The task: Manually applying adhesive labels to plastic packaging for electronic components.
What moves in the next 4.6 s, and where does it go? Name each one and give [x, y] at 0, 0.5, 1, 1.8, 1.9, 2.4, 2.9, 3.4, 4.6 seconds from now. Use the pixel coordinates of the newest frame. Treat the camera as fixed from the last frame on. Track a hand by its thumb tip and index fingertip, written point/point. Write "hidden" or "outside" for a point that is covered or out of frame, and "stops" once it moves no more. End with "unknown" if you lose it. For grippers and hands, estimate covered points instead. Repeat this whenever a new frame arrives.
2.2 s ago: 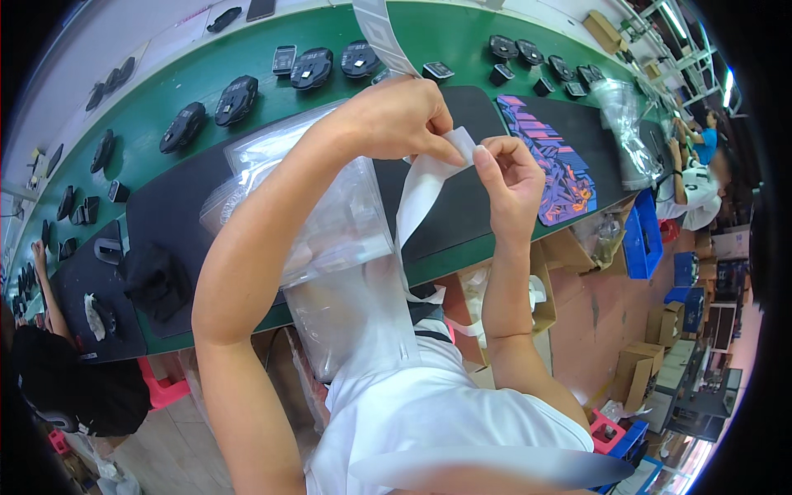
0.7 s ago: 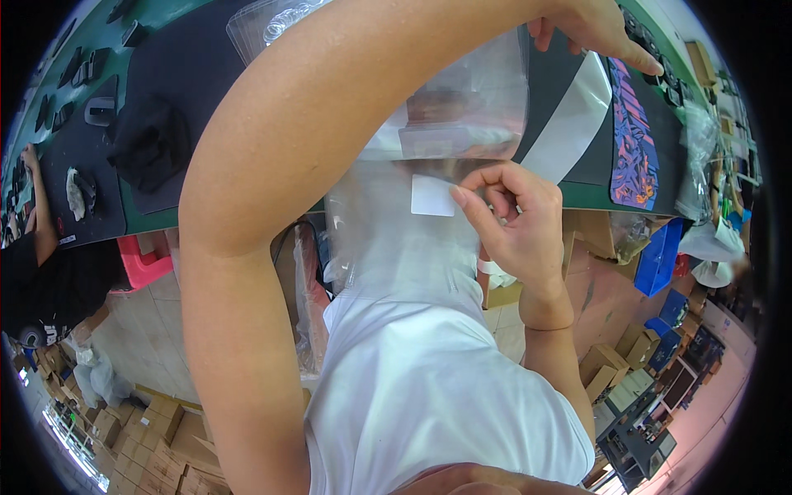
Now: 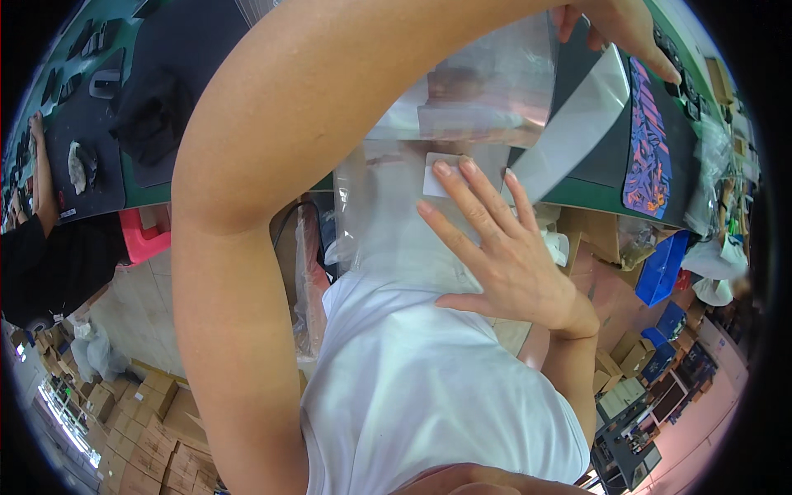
long white label backing strip: [592, 105] [598, 72] hidden [618, 75] [624, 81] [607, 109] [629, 138] [591, 97] [589, 104]
small white adhesive label: [442, 174] [458, 167] hidden hidden hidden hidden hidden hidden hidden
clear flat plastic package: [418, 217] [423, 234] outside [487, 69] stops
left hand: [676, 84]/[612, 36] [680, 65]/[600, 14] [709, 288]/[683, 193] [643, 77]/[648, 52] [640, 82]/[644, 59] [639, 119]/[606, 78] [717, 141]/[619, 93] [691, 76]/[620, 42] [668, 91]/[618, 54]
right hand: [453, 296]/[435, 203] [453, 166]/[548, 89] [481, 102]/[509, 65] [586, 212]/[635, 169] [605, 194]/[650, 161] [644, 121]/[649, 122] [654, 139]/[661, 141] [467, 203]/[482, 207] [460, 189]/[477, 173]

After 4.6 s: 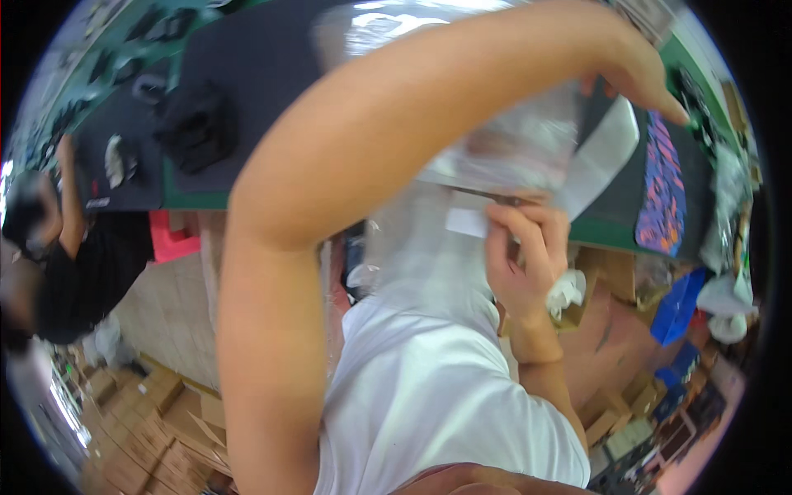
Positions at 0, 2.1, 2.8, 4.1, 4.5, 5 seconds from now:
long white label backing strip: [606, 146] [657, 153] [660, 95] [644, 133] [623, 130] [616, 147]
small white adhesive label: hidden hidden hidden hidden [645, 113] [635, 134]
clear flat plastic package: [431, 247] [471, 94] [475, 115] stops
left hand: [679, 130]/[635, 95] [711, 135]/[700, 109] [633, 82]/[649, 78] [635, 143]/[669, 104] [630, 122]/[631, 102] [634, 142]/[590, 107]
right hand: [484, 225]/[499, 211] [543, 139]/[537, 120] [664, 120]/[669, 103] [669, 152]/[648, 144] [656, 137]/[660, 142] [647, 160]/[649, 167]

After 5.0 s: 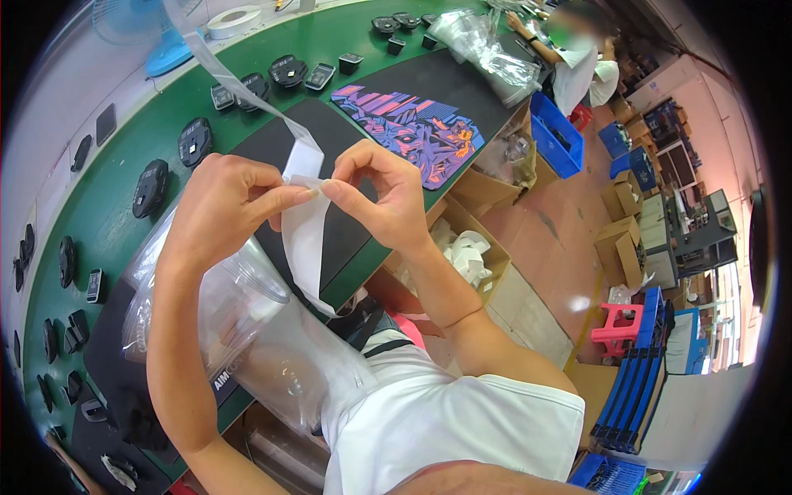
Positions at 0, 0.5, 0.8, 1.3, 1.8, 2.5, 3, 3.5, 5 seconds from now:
long white label backing strip: [304, 208] [300, 241] [316, 223] [321, 224] [334, 214] [329, 197] [272, 179] [277, 228] [276, 176]
small white adhesive label: [306, 182] [298, 298] [299, 353] [303, 340] [300, 335] [296, 327] hidden hidden hidden
clear flat plastic package: [299, 369] [299, 369] [299, 369] [299, 369] [299, 369] [291, 366] [221, 301] hidden [210, 302]
left hand: [306, 191]/[270, 209] [302, 159]/[296, 165] [309, 136]/[293, 163] [332, 127]/[284, 191] [343, 129]/[309, 152] [313, 149]/[308, 154] [252, 145]/[260, 158] [294, 359]/[268, 242] [281, 188]/[288, 156]
right hand: [328, 183]/[340, 178] [318, 354]/[326, 342] [302, 343]/[310, 332] [304, 326]/[310, 316] [361, 393]/[301, 336] [331, 341]/[305, 336] [236, 342]/[222, 243] [202, 317]/[205, 288] [305, 189]/[299, 148]

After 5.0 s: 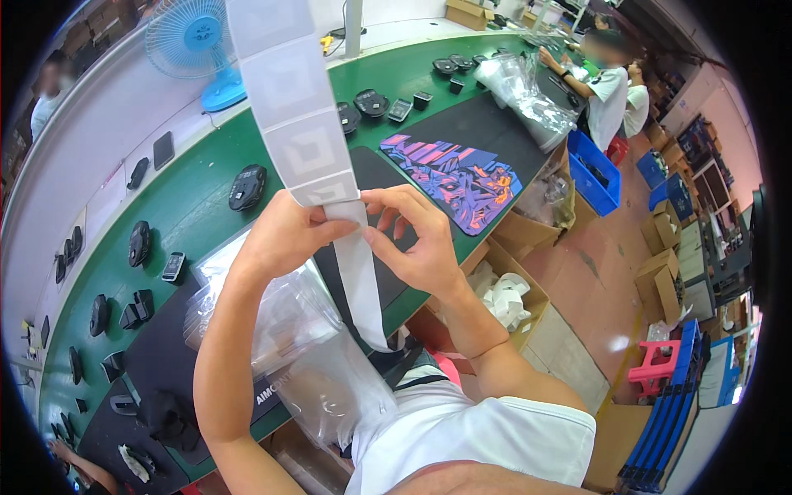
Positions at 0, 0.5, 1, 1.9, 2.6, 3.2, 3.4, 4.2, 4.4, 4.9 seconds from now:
long white label backing strip: [344, 217] [347, 229] [350, 239] [363, 253] [374, 247] [381, 239] [391, 235] [391, 236] [389, 238] [363, 235]
small white adhesive label: hidden [349, 215] [351, 213] hidden [334, 370] [336, 366] [337, 361] [340, 351] stops
left hand: [348, 226]/[354, 199] [352, 229]/[345, 219] [351, 229]/[347, 216] [364, 188]/[347, 215] [367, 167]/[343, 187] [369, 173]/[352, 171] [388, 164]/[367, 162] [387, 167]/[362, 168] [384, 168]/[360, 169] [358, 168]/[334, 179]
right hand: [370, 229]/[366, 195] [367, 223]/[377, 212] [367, 220]/[378, 210] [386, 238]/[398, 230] [351, 358]/[357, 352] [348, 351]/[354, 346] [352, 346]/[350, 337] [397, 402]/[337, 358] [393, 397]/[336, 358] [409, 406]/[358, 386]

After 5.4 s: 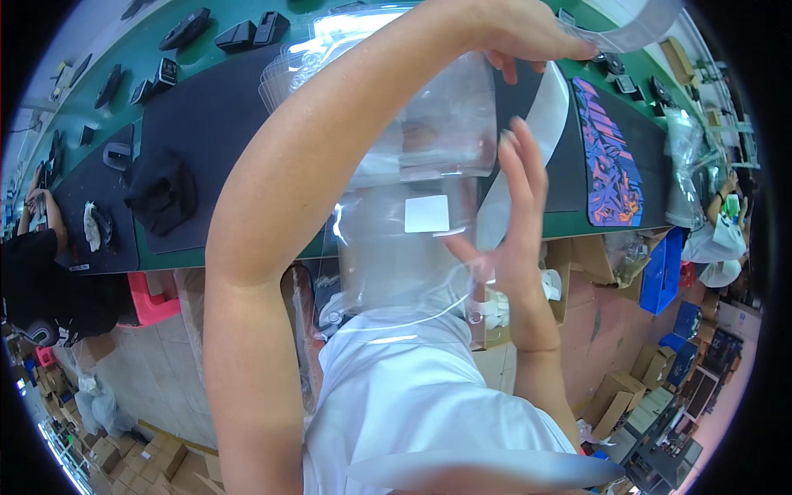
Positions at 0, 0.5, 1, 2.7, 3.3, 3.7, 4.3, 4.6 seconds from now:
long white label backing strip: [547, 111] [574, 130] [581, 202] [547, 154] [555, 160] stops
small white adhesive label: hidden hidden hidden [579, 125] [413, 237] [408, 236] [410, 230] [410, 227]
clear flat plastic package: [406, 260] [425, 126] [391, 58] [439, 155] stops
left hand: [601, 51]/[557, 62] [628, 83]/[572, 67] [644, 163]/[624, 129] [550, 120]/[548, 97] [560, 117]/[527, 89] [542, 110]/[510, 86] [519, 113]/[493, 90] [515, 118]/[490, 93]
right hand: [450, 226]/[481, 157] [434, 171]/[478, 90] [454, 136]/[453, 112] [593, 134]/[604, 141] [431, 232]/[448, 233] [426, 235]/[443, 236] [433, 222]/[440, 216] [420, 260]/[423, 215]

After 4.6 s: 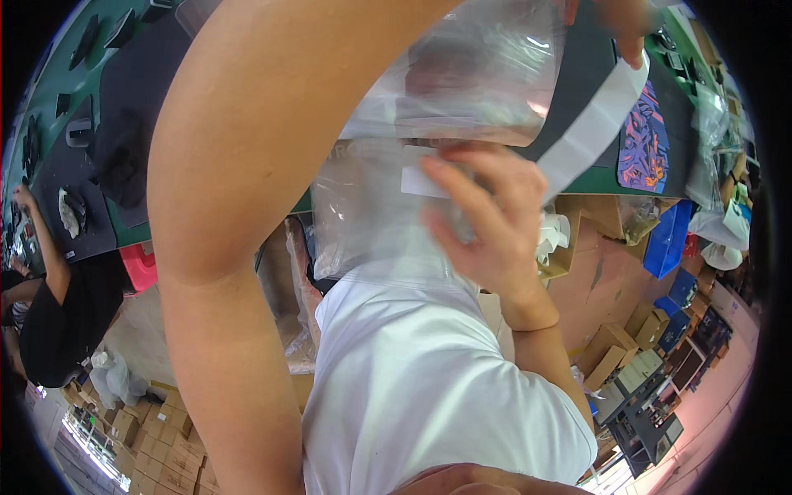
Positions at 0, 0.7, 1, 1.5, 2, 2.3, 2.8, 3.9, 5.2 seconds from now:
long white label backing strip: [604, 111] [608, 102] [624, 59] [643, 178] [604, 54] [577, 26] [594, 37] [613, 116] [611, 107]
small white adhesive label: [423, 172] [446, 166] [447, 146] hidden hidden hidden hidden hidden hidden
small white adhesive label: hidden hidden hidden hidden hidden hidden hidden [675, 129] [432, 160]
clear flat plastic package: [394, 213] [411, 237] [411, 245] [433, 97] [451, 30] [515, 37] stops
left hand: [560, 52]/[526, 19] [520, 64]/[488, 27] [536, 66]/[503, 20] [602, 89]/[575, 17] unknown
right hand: [433, 212]/[441, 159] [469, 261]/[463, 208] [432, 170]/[594, 63] [479, 42]/[475, 53] [427, 70]/[452, 88] [458, 131]/[503, 46] [690, 193]/[701, 168] [686, 160]/[696, 171] [456, 154]/[471, 152]

